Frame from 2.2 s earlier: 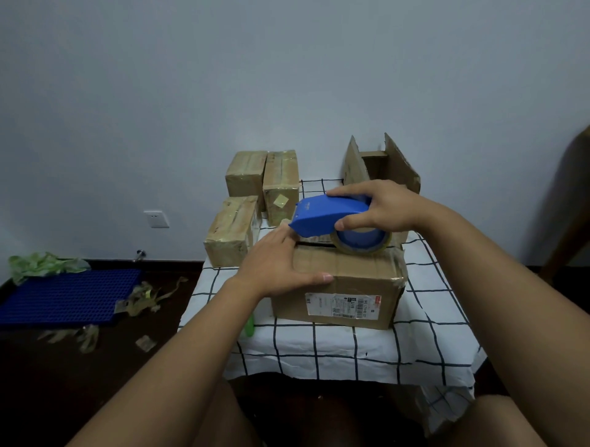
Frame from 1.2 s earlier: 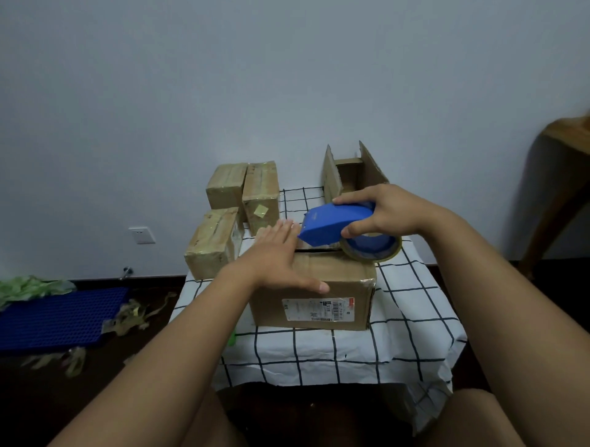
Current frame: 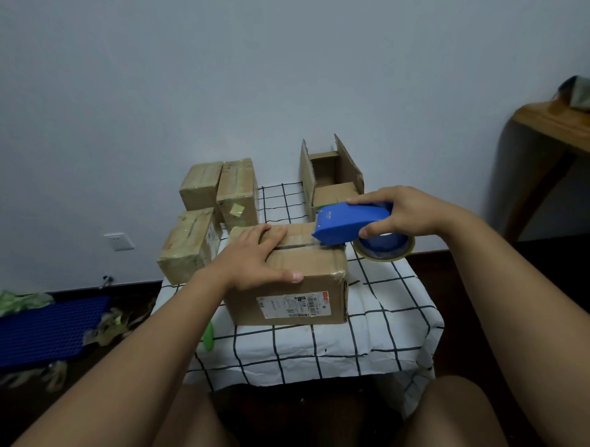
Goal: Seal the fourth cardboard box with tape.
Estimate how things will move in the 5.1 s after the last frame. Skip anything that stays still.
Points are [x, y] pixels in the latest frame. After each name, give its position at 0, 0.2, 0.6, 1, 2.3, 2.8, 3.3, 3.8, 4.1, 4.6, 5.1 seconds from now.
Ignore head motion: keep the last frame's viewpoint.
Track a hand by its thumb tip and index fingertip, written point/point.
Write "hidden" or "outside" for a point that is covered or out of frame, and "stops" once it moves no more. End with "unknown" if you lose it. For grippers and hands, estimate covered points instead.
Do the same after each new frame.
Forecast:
blue tape dispenser with clear tape roll: [360, 227] [366, 230] [367, 233] [367, 232] [409, 248] [404, 254] [392, 248] [382, 272] [393, 241] [388, 241] [392, 234]
left hand: [297, 277]/[283, 223] [297, 277]/[287, 225] [299, 276]/[298, 231] [308, 275]/[293, 228] [351, 262]/[343, 227] [351, 265]/[345, 229] [352, 264]/[348, 232] [349, 266]/[349, 237] [352, 267]/[350, 248] [358, 278]/[346, 259] [353, 274]/[341, 228]
right hand: [357, 229]/[344, 199] [366, 234]/[354, 204] [366, 237]/[356, 205] [367, 238]/[358, 205] [412, 259]/[402, 224] [404, 262]/[388, 228] [386, 255]/[363, 229] [390, 276]/[379, 257] [388, 249]/[398, 217] [383, 245]/[401, 216] [384, 240]/[408, 211]

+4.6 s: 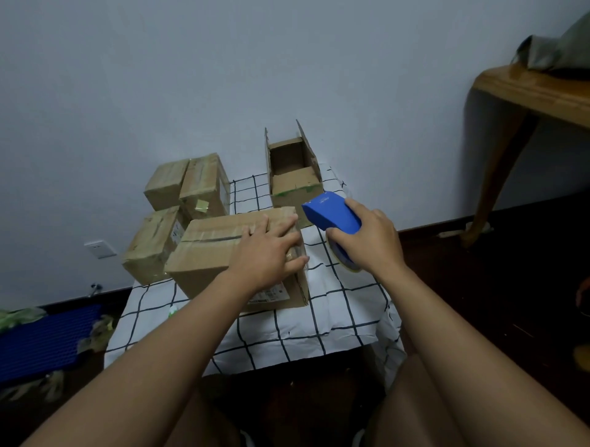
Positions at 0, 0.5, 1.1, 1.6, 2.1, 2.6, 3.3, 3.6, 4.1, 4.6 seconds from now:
blue tape dispenser with clear tape roll: [336, 221] [338, 214] [298, 206] [274, 233] [262, 237] [263, 242] [252, 242] [283, 233] [296, 228] [294, 225]
large cardboard box with white shipping label: [240, 260] [238, 260] [257, 252] [238, 256] stops
left hand: [308, 260]/[300, 242] [302, 257]/[290, 212] [253, 259]/[254, 229] [212, 218]/[231, 226] [220, 230]/[233, 226] [219, 250]/[219, 229] [198, 228]/[200, 232] [181, 231]/[180, 234] [200, 246]/[194, 249] [204, 257]/[202, 259]
right hand: [330, 226]/[349, 195] [329, 220]/[353, 189] [291, 216]/[309, 179] [274, 254]/[281, 197] [267, 260]/[269, 212] [266, 266]/[269, 213] [255, 266]/[254, 220] [285, 251]/[285, 218] [289, 248]/[295, 208] [283, 243]/[289, 205]

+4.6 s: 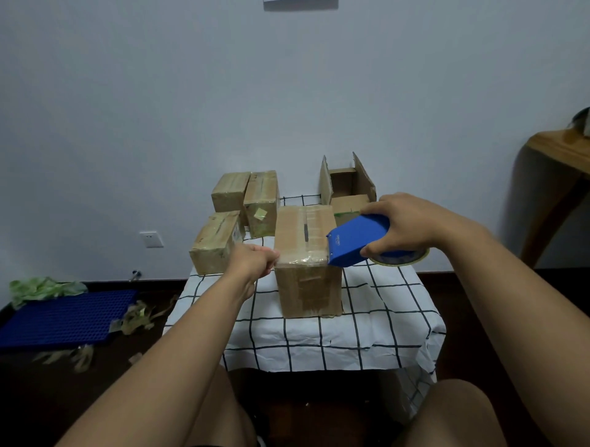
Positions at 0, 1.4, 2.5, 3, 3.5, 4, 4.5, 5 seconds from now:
blue tape dispenser with clear tape roll: [367, 240] [369, 244] [391, 252] [390, 254] [381, 249] [367, 253] [362, 267] [384, 257]
left hand: [275, 256]/[275, 257] [308, 259]/[313, 242] [331, 275]/[326, 261] [330, 276]/[325, 263] [335, 276]/[340, 251] [334, 280]/[340, 251] stops
right hand: [360, 252]/[361, 223] [364, 253]/[360, 227] [392, 261]/[385, 226] [390, 265]/[380, 233] [374, 262]/[372, 233] [370, 260]/[369, 233] [362, 262]/[356, 232] [384, 273]/[383, 240]

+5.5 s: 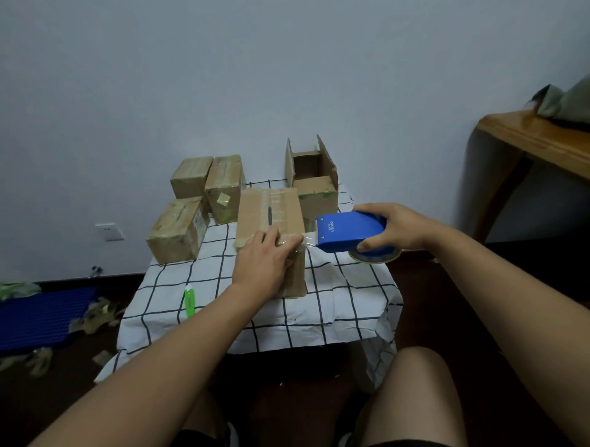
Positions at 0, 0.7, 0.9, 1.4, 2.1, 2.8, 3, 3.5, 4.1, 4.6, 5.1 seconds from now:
blue tape dispenser with clear tape roll: [354, 233] [329, 226] [329, 220] [332, 214] [306, 192] [304, 191] [302, 191] [300, 191] [294, 192] [281, 190] [277, 192]
left hand: [291, 256]/[295, 233] [295, 264]/[297, 236] [300, 263]/[305, 230] [294, 256]/[302, 237] [293, 241]/[286, 240] [301, 246]/[282, 245] [304, 244]/[282, 246] [304, 245]/[282, 245] [280, 245]/[268, 246] stops
right hand: [357, 247]/[351, 212] [327, 237]/[339, 214] [325, 234]/[341, 211] [325, 223]/[345, 206] [301, 194]/[316, 180] [298, 189]/[312, 179] [296, 190]/[310, 180] [294, 192]/[307, 184] [287, 193]/[303, 187] [274, 192]/[289, 183] [275, 193]/[289, 167]

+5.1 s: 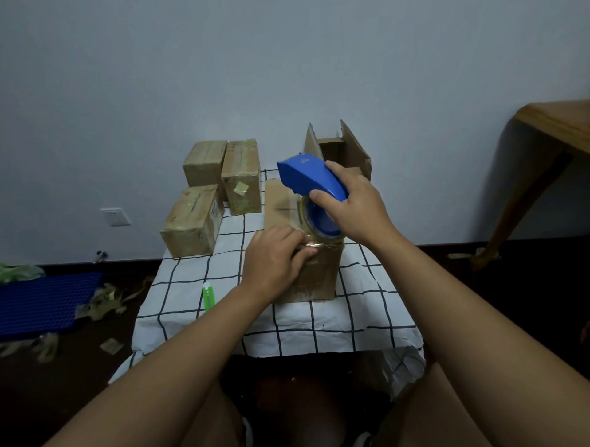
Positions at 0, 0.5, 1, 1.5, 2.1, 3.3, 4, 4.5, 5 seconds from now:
blue tape dispenser with clear tape roll: [314, 187] [316, 187] [300, 185] [303, 188] [302, 189] [287, 189] [288, 190] [287, 190] [356, 171]
left hand: [313, 248]/[303, 244] [304, 251]/[299, 235] [295, 250]/[294, 241] [289, 247]/[287, 246] [296, 250]/[290, 247] [264, 252]/[262, 243] [266, 250]/[264, 255] [270, 248]/[261, 246] [346, 249]/[309, 229]
right hand: [314, 189]/[329, 158] [316, 191]/[331, 161] [302, 188]/[316, 160] [302, 194]/[314, 166] [304, 193]/[318, 166] [292, 199]/[303, 169] [292, 201]/[306, 170] [291, 197]/[305, 167] [360, 180]/[379, 154]

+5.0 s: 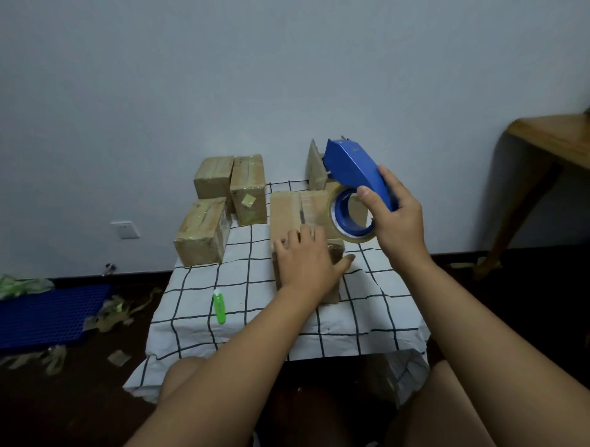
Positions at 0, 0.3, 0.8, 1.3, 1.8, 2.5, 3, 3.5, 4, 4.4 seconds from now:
blue tape dispenser with clear tape roll: [358, 182] [372, 178] [365, 178] [359, 184] [368, 184] [345, 195] [325, 220] [332, 235] [331, 243] [342, 240]
large cardboard box with white shipping label: [307, 244] [299, 247] [291, 254] [283, 255] [291, 252] [299, 251] [297, 260] stops
left hand: [350, 254]/[315, 236] [329, 259]/[308, 239] [278, 259]/[274, 234] [334, 255]/[293, 232] [355, 260]/[323, 235] [278, 258]/[287, 239] [282, 216]/[289, 226] [281, 238]/[283, 236] [280, 243]/[279, 243] [276, 228]/[270, 237]
right hand: [361, 190]/[378, 166] [381, 182]/[394, 161] [372, 180]/[385, 158] [364, 186]/[377, 165] [378, 186]/[387, 166] [351, 200]/[360, 173] [343, 226]/[337, 193] [340, 263]/[339, 219] [338, 271]/[333, 222] [349, 261]/[338, 216]

